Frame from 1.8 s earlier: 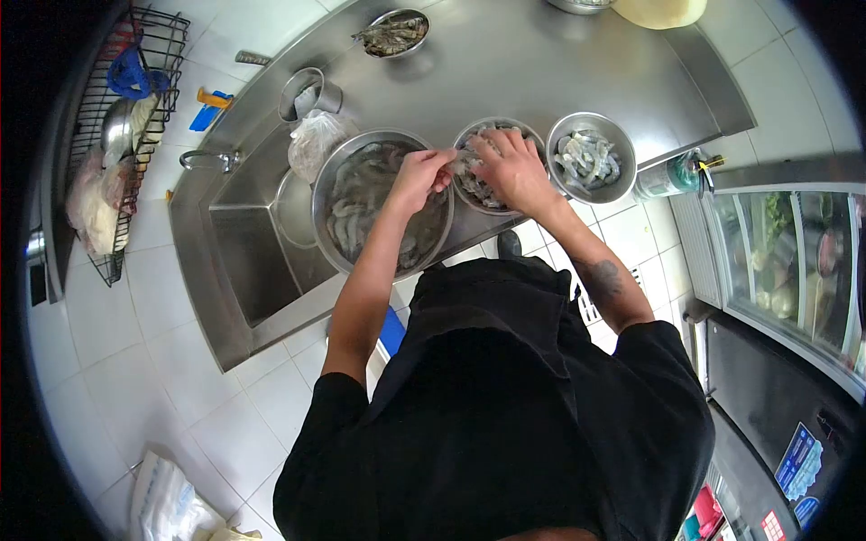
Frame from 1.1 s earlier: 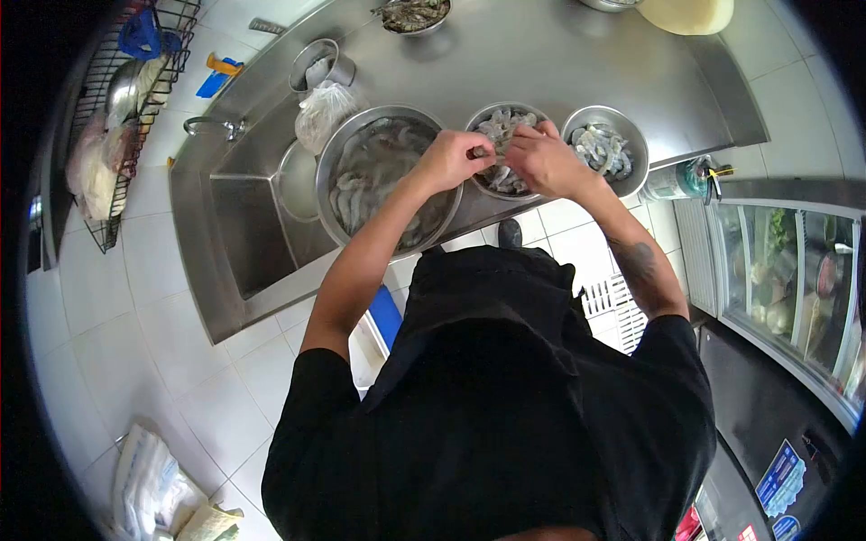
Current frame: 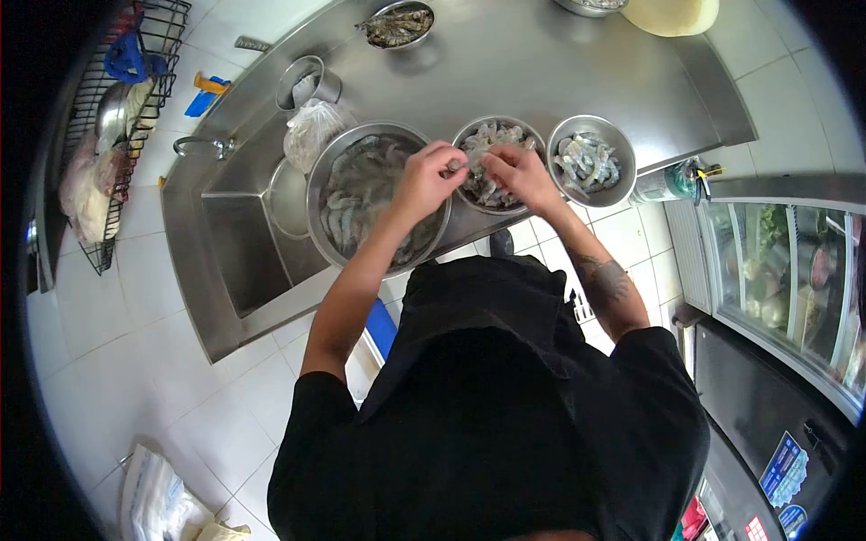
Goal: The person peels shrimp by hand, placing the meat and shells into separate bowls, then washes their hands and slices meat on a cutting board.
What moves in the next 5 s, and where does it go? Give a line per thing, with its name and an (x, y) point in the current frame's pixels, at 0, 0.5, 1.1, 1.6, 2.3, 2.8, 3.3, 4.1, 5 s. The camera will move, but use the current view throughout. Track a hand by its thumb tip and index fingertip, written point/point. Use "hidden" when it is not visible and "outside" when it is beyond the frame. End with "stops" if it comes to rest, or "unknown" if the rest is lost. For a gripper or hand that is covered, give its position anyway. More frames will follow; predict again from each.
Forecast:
raw grey shrimp: (472, 161) (484, 158) (482, 156) (476, 158) (492, 162) (488, 168) (495, 158) (513, 167) hidden
left hand: (466, 168)/(463, 157) (474, 163)/(469, 154) (474, 165)/(466, 158) (458, 165)/(460, 163) (486, 175)/(488, 158) (482, 181)/(476, 173) (478, 149)/(466, 154) (510, 175)/(510, 160) (399, 176)/(412, 164)
right hand: (485, 156)/(485, 160) (492, 154)/(484, 153) (491, 159)/(485, 158) (495, 148)/(495, 137) (491, 147)/(494, 162) (492, 151)/(498, 168) (518, 153)/(517, 149) (526, 163)/(519, 157) (611, 159)/(612, 138)

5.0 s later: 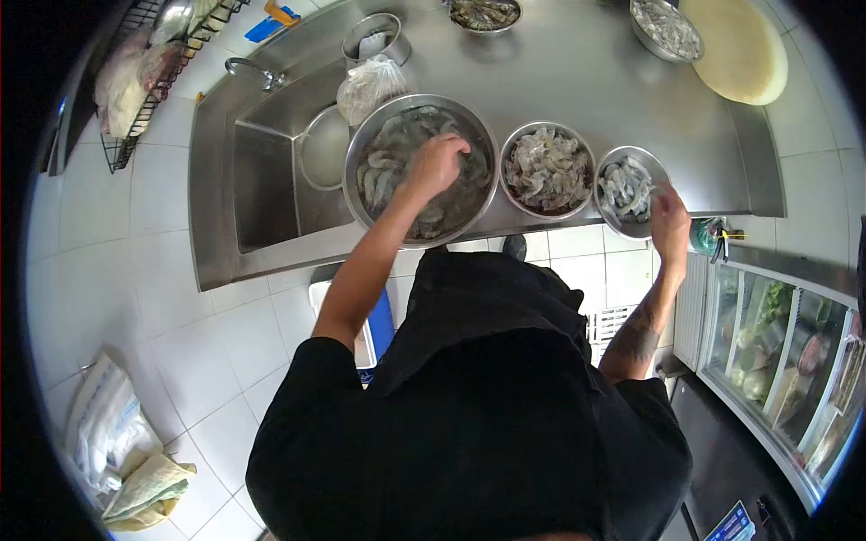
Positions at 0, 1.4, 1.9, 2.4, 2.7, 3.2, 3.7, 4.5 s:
raw grey shrimp: hidden (516, 134) (542, 157) (548, 169) (547, 176) (554, 171) (565, 166) (565, 149)
left hand: (451, 153)/(467, 145) (521, 131)/(512, 138) (538, 150)/(539, 166) (534, 158)/(536, 156) (535, 167)/(534, 165) (536, 161)/(537, 158) (547, 159)/(546, 155) (546, 163)/(552, 152)
right hand: (656, 196)/(661, 177) (547, 169)/(549, 155) (563, 172)/(555, 160) (564, 174)/(566, 172) (566, 180)/(566, 178) (574, 178)/(576, 176) (587, 168)/(587, 166) (583, 149)/(584, 143)

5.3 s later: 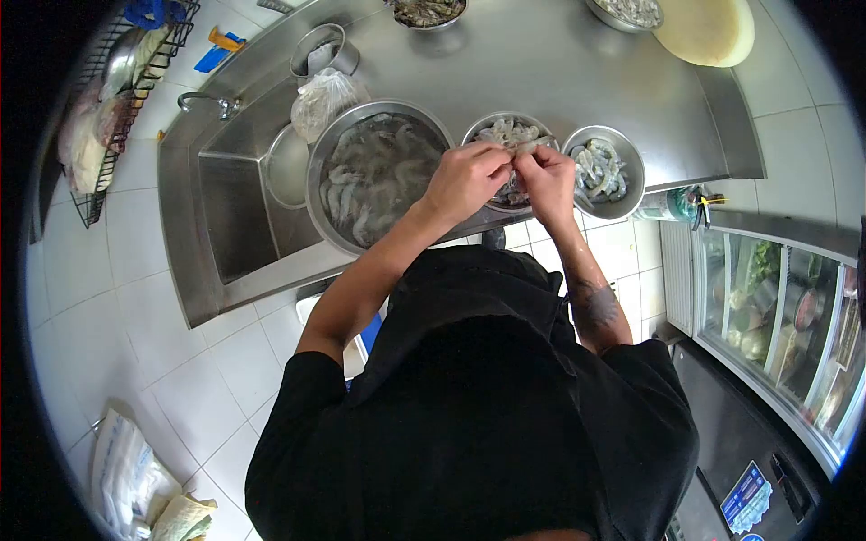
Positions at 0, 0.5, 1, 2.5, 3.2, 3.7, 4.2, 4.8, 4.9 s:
raw grey shrimp: (514, 160) (513, 158) (497, 161) (526, 187) (541, 193) (532, 169) hidden hidden hidden
left hand: (509, 165)/(509, 153) (500, 164)/(496, 163) (489, 164)/(489, 160) (518, 195)/(510, 186) (517, 193)/(506, 188) (511, 145)/(497, 144) (505, 150)/(507, 145) (536, 166)/(544, 155) (526, 162)/(537, 151)
right hand: (518, 149)/(513, 162) (529, 151)/(526, 148) (509, 155)/(512, 152) (531, 178)/(529, 174) (565, 192)/(563, 187) (563, 189)/(564, 181) (500, 174)/(503, 156) (602, 198)/(615, 193) (590, 193)/(602, 181)

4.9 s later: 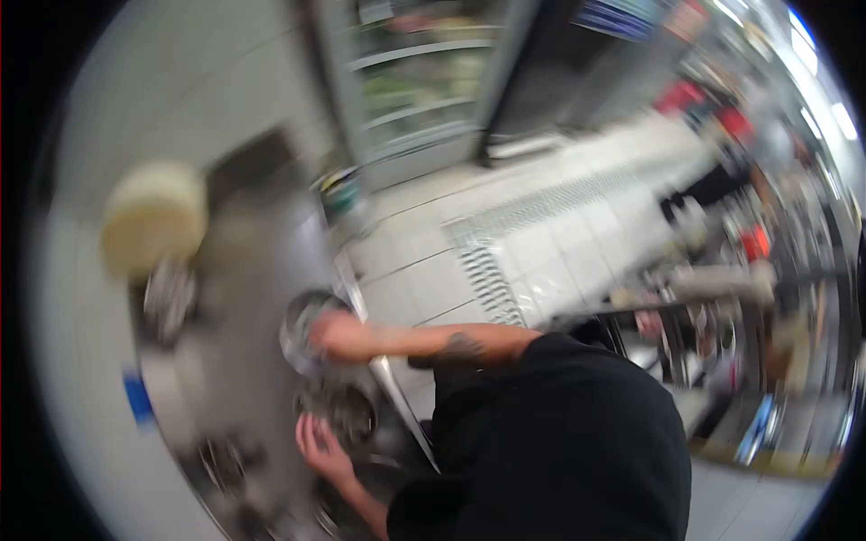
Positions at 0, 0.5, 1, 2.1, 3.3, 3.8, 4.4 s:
left hand: (320, 420)/(309, 411) outside outside (356, 271)/(334, 250) (643, 125)/(641, 127) (662, 139)/(659, 140) (702, 139)/(702, 141)
right hand: (332, 351)/(319, 342) outside outside (553, 207)/(547, 201) (702, 198)/(701, 201) (749, 197)/(748, 199) (762, 212)/(761, 215)

